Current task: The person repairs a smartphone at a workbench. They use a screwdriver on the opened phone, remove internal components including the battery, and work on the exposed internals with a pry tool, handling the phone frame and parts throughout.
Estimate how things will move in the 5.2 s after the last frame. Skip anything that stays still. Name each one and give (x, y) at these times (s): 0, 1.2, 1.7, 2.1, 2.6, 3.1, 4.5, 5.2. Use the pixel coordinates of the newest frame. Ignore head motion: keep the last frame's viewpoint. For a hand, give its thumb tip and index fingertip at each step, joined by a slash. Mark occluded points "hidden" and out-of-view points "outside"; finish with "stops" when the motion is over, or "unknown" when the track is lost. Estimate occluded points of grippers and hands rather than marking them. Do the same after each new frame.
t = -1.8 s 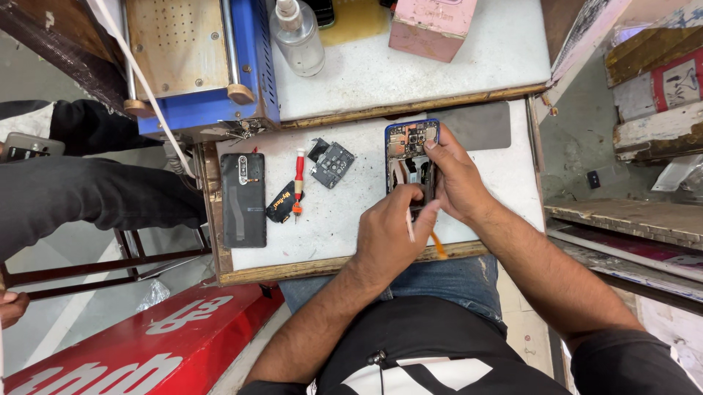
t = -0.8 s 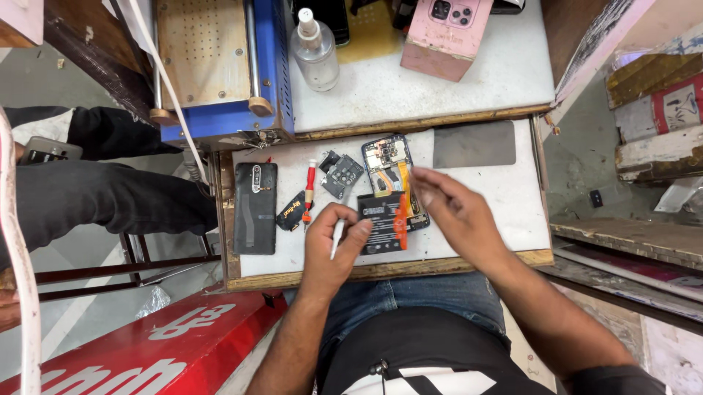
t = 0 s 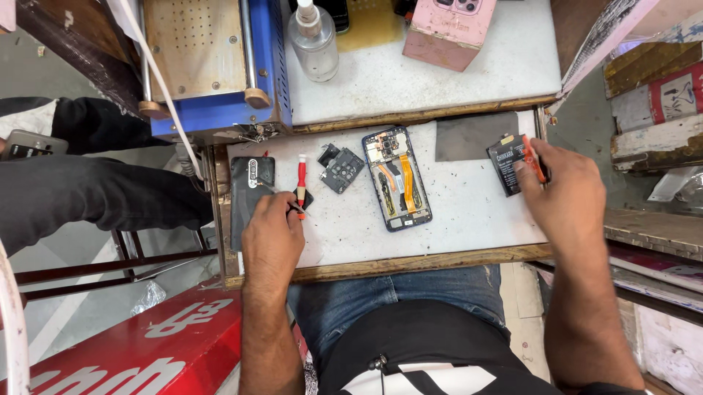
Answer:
opened blue smartphone frame: (397, 179) (392, 183) (382, 176) (382, 177) (376, 175) (364, 172) (347, 175) (346, 206)
left hand: (294, 211)/(289, 196) (378, 219)/(383, 202) (384, 209)/(378, 187) (389, 212)/(378, 189) (386, 212)/(368, 192) (377, 206)/(361, 185) (371, 208)/(350, 191) (386, 212)/(384, 210)
right hand: (518, 166)/(534, 140) (421, 230)/(416, 190) (411, 225)/(405, 182) (412, 219)/(408, 182) (403, 209)/(412, 209) (427, 253)/(433, 260) (400, 257)/(403, 257) (397, 208)/(396, 199)

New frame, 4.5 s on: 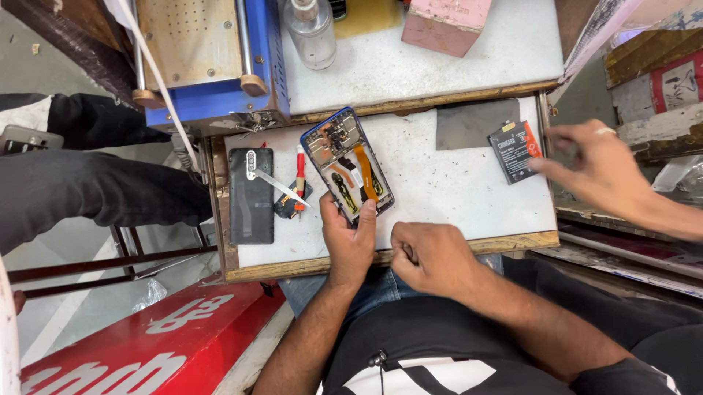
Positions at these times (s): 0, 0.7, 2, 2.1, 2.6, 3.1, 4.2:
opened blue smartphone frame: (347, 167) (346, 199) (343, 200) stops
left hand: (371, 201)/(350, 185) (387, 205)/(385, 202) (385, 211)/(381, 204) stops
right hand: (402, 250)/(404, 250) (398, 201)/(396, 191) (396, 200)/(397, 195) (396, 201)/(396, 195) (397, 202)/(399, 194) (396, 201)/(399, 194) (394, 207)/(397, 202)

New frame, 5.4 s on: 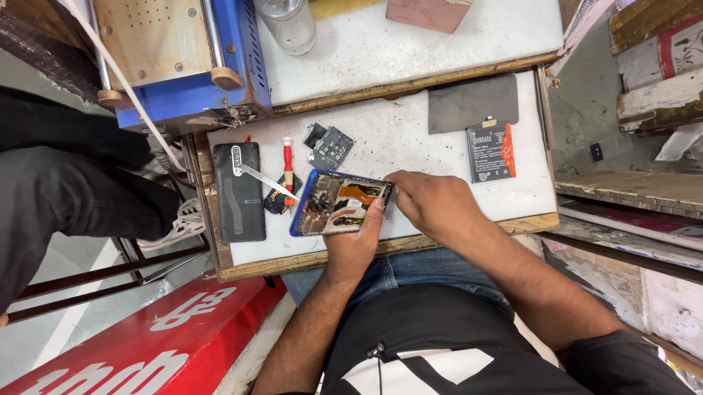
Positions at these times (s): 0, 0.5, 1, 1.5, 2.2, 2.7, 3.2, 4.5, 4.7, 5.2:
opened blue smartphone frame: (342, 204) (340, 200) (321, 189) (328, 190) (329, 189) (340, 186) (324, 187) (328, 192) (331, 196) (343, 207)
left hand: (380, 203)/(377, 198) (374, 197)/(371, 195) (365, 200)/(359, 190) (373, 202)/(368, 192) (374, 201)/(370, 192) (379, 198)/(376, 193) (368, 197)/(363, 190) (364, 196)/(363, 189) (369, 199)/(370, 194) (379, 203)/(380, 203)
right hand: (398, 189)/(391, 178) (399, 204)/(406, 205) (402, 203)/(398, 181) (394, 189)/(391, 181) (396, 187)/(394, 183) (396, 187)/(403, 182) (397, 239)/(399, 233) (384, 201)/(372, 192) (390, 186)/(377, 190) (396, 190)/(382, 194)

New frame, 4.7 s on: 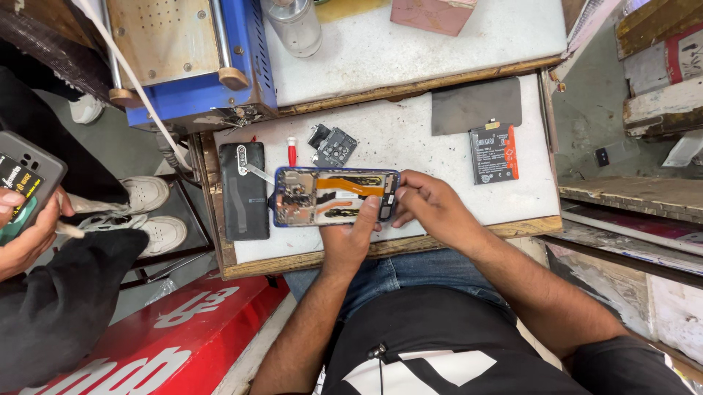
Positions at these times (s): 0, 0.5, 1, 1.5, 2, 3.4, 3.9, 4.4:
opened blue smartphone frame: (335, 197) (347, 208) (346, 207) (346, 206) (351, 183) (391, 161) stops
right hand: (395, 188)/(381, 192) (400, 192)/(386, 195) (402, 190)/(387, 192) (395, 202)/(384, 187) (409, 177)/(393, 171) (424, 176)/(444, 116) (425, 173)/(441, 115) (427, 171)/(442, 114)

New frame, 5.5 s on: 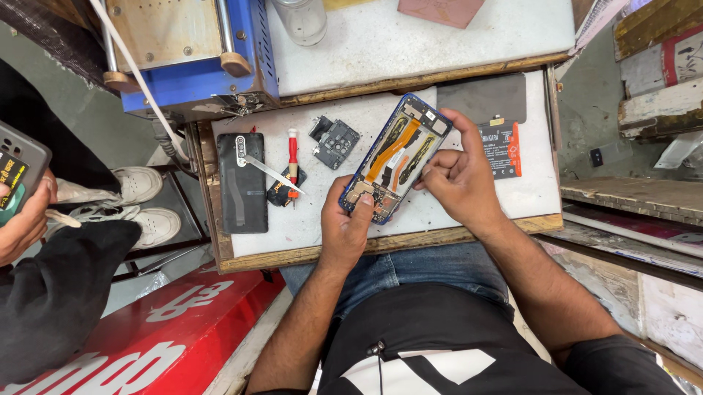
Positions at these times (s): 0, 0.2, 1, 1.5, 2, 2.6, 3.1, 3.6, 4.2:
right hand: (429, 170)/(444, 113) (432, 164)/(444, 111) (429, 170)/(444, 112) (426, 169)/(443, 112) (430, 163)/(441, 113) (433, 161)/(443, 114) (436, 156)/(443, 114) (439, 156)/(444, 115) (440, 143)/(442, 109)

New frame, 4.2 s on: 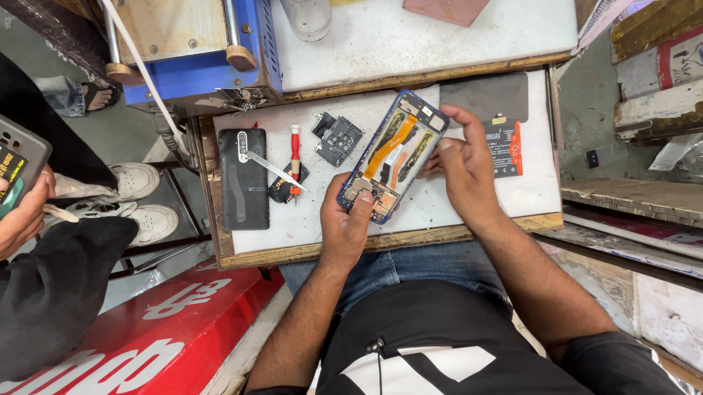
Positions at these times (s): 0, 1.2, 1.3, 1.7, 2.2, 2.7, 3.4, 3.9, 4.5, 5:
opened blue smartphone frame: (393, 157) (390, 157) (392, 156) (391, 156) (365, 163) (353, 173) stops
left hand: (366, 194)/(367, 180) (366, 195)/(365, 181) (369, 198)/(368, 184) (368, 197)/(367, 183) (380, 203)/(383, 180) (367, 197)/(377, 176) (364, 197)/(383, 186) (361, 195)/(382, 183) (357, 195)/(377, 183) (362, 198)/(380, 185)
right hand: (441, 141)/(443, 107) (424, 171)/(438, 108) (426, 167)/(439, 107) (422, 172)/(439, 107) (413, 160)/(417, 128) (400, 179)/(400, 140) (399, 180)/(396, 147) (419, 159)/(397, 146) (412, 169)/(402, 152) (418, 159)/(399, 154)

